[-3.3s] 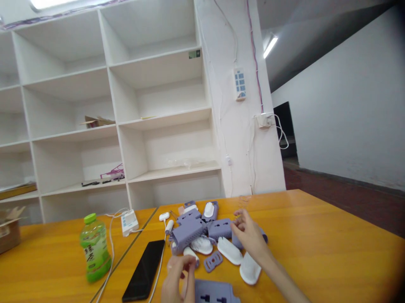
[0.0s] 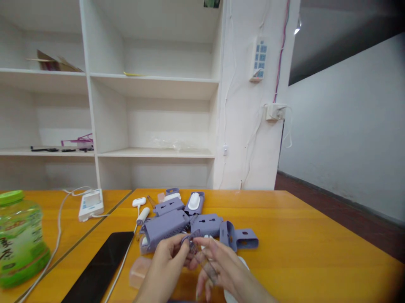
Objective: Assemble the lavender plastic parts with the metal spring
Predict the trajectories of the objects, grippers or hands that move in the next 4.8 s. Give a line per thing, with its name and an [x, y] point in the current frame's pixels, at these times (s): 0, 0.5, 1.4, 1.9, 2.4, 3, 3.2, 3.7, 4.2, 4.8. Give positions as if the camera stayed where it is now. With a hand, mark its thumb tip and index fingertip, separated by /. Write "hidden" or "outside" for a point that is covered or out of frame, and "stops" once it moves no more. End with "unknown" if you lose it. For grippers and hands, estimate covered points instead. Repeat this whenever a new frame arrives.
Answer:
flat lavender slotted plate: [189, 244] [194, 243] [199, 248] [199, 245] [201, 245] [203, 248] [201, 249] [199, 253] [193, 257] [193, 260]
metal coil spring: [208, 268] [209, 265] [230, 279] [231, 267] [233, 268] [232, 281] [230, 281] [229, 282] [225, 288] [224, 291]
left hand: [197, 237]/[201, 246] [198, 239]/[202, 247] [201, 245]/[208, 248] [202, 245]/[206, 256] [204, 246]/[211, 252] [205, 251]/[211, 253] [206, 252]/[212, 259] [205, 260]/[211, 262] [200, 259]/[201, 265] [200, 259]/[202, 272]
right hand: [210, 246]/[193, 243] outside/[197, 246] [204, 262]/[198, 248] [201, 256]/[201, 249] [203, 251]/[204, 247] [208, 257]/[200, 241] [208, 260]/[199, 239] [208, 264]/[199, 241] [208, 268]/[198, 246] [210, 268]/[197, 250]

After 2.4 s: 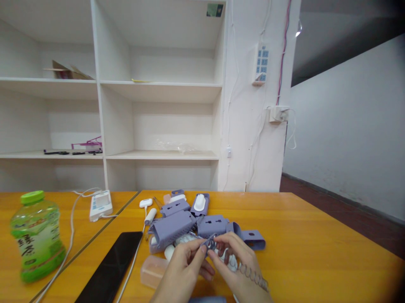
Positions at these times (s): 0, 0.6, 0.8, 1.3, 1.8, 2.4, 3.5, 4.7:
flat lavender slotted plate: [210, 244] [212, 247] [210, 248] [208, 251] [202, 255] [203, 258] [209, 258] [208, 268]
metal coil spring: [241, 267] [241, 279] [239, 279] [238, 280] [234, 285] [234, 287] [241, 288] [237, 298]
left hand: [213, 244]/[219, 251] [214, 249]/[219, 252] [215, 250]/[221, 257] [214, 258]/[220, 261] [209, 257]/[210, 264] [209, 257]/[211, 270] [214, 259]/[220, 258] [211, 269]/[204, 271]
right hand: [211, 250]/[212, 246] [216, 256]/[208, 240] [216, 259]/[207, 238] [217, 262]/[208, 240] [217, 266]/[207, 244] [219, 266]/[207, 248] [221, 267]/[209, 251] [221, 279]/[210, 274]

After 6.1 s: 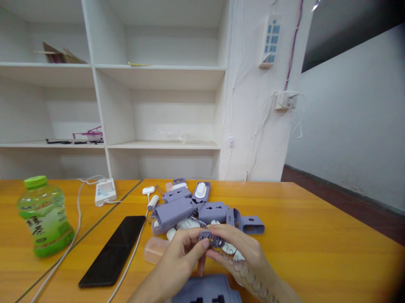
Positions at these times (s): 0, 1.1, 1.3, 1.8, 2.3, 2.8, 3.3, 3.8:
large lavender plastic case: [204, 291] [204, 291] [204, 291] [198, 267] [186, 255] [204, 268] stops
flat lavender slotted plate: [211, 240] [218, 235] [231, 224] [253, 227] [273, 235] [268, 249] [261, 267] [250, 294]
metal coil spring: [242, 271] [234, 211] [247, 203] [255, 204] [268, 203] [273, 202] [272, 203] [230, 253]
lavender hollow plastic cap: [234, 219] [234, 219] [234, 219] [234, 219] [234, 219] [257, 224] [256, 212] [207, 228]
left hand: [213, 240]/[218, 246] [215, 272]/[211, 227] [215, 292]/[224, 239] [198, 288]/[210, 252] [218, 283]/[222, 250] [255, 229]/[264, 226] [257, 219]/[261, 208] [210, 222]/[205, 208]
right hand: [212, 255]/[210, 234] [225, 216]/[221, 218] [240, 207]/[239, 210] [254, 206]/[251, 197] [262, 195]/[257, 201] [272, 193]/[265, 200] [270, 194]/[266, 202] [220, 224]/[213, 242]

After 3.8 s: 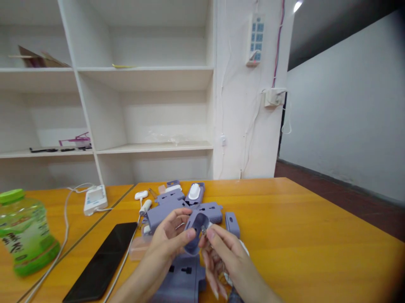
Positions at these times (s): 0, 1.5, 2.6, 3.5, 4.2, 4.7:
flat lavender slotted plate: [235, 297] [212, 292] [212, 294] [214, 291] outside outside
metal coil spring: [216, 256] [208, 270] [208, 273] [209, 264] [212, 281] [214, 276]
left hand: [196, 226]/[193, 211] [200, 234]/[198, 225] [200, 236]/[194, 219] [200, 236]/[201, 224] [198, 233]/[197, 221] [202, 237]/[201, 225]
right hand: [206, 227]/[200, 246] [195, 250]/[190, 246] [197, 245]/[190, 245] [199, 245]/[193, 233] [203, 257]/[190, 254] [207, 243]/[197, 258]

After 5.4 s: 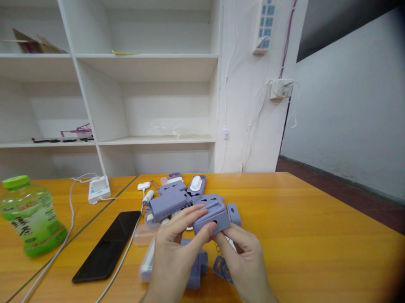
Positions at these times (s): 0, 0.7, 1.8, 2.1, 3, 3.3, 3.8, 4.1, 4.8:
flat lavender slotted plate: [223, 268] [219, 267] [214, 272] [218, 273] [217, 283] [218, 281] [218, 287] [218, 288] [217, 275]
metal coil spring: [219, 249] [218, 246] [205, 239] [213, 251] [213, 257] [214, 255] [214, 257] [213, 258] [215, 252]
lavender hollow plastic cap: [211, 220] [210, 215] [197, 205] [208, 214] [209, 216] [209, 215] [211, 216] [210, 216] [212, 220]
left hand: [211, 223]/[210, 212] [211, 220]/[212, 210] [193, 204]/[190, 194] [206, 215]/[206, 207] [204, 214]/[209, 209] [204, 214]/[209, 211] [205, 215]/[210, 210] [204, 214]/[208, 208] [205, 219]/[211, 215]
right hand: [211, 229]/[202, 232] [211, 227]/[203, 223] [199, 233]/[192, 237] [205, 229]/[198, 232] [208, 225]/[197, 229] [209, 226]/[198, 229] [209, 227]/[197, 234] [209, 227]/[196, 232] [210, 228]/[198, 230]

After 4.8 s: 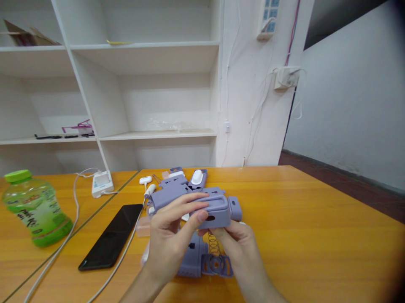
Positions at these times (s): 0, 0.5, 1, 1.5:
flat lavender slotted plate: [216, 265] [218, 266] [215, 267] [199, 262]
metal coil spring: [214, 243] [216, 245] [212, 244] [199, 233]
lavender hollow plastic cap: [211, 212] [215, 217] [211, 214] [200, 203]
left hand: [204, 211]/[210, 206] [209, 216]/[214, 210] [207, 209]/[212, 205] [198, 198]/[184, 173]
right hand: [209, 220]/[198, 221] [209, 220]/[203, 215] [208, 222]/[203, 212] [215, 220]/[205, 212]

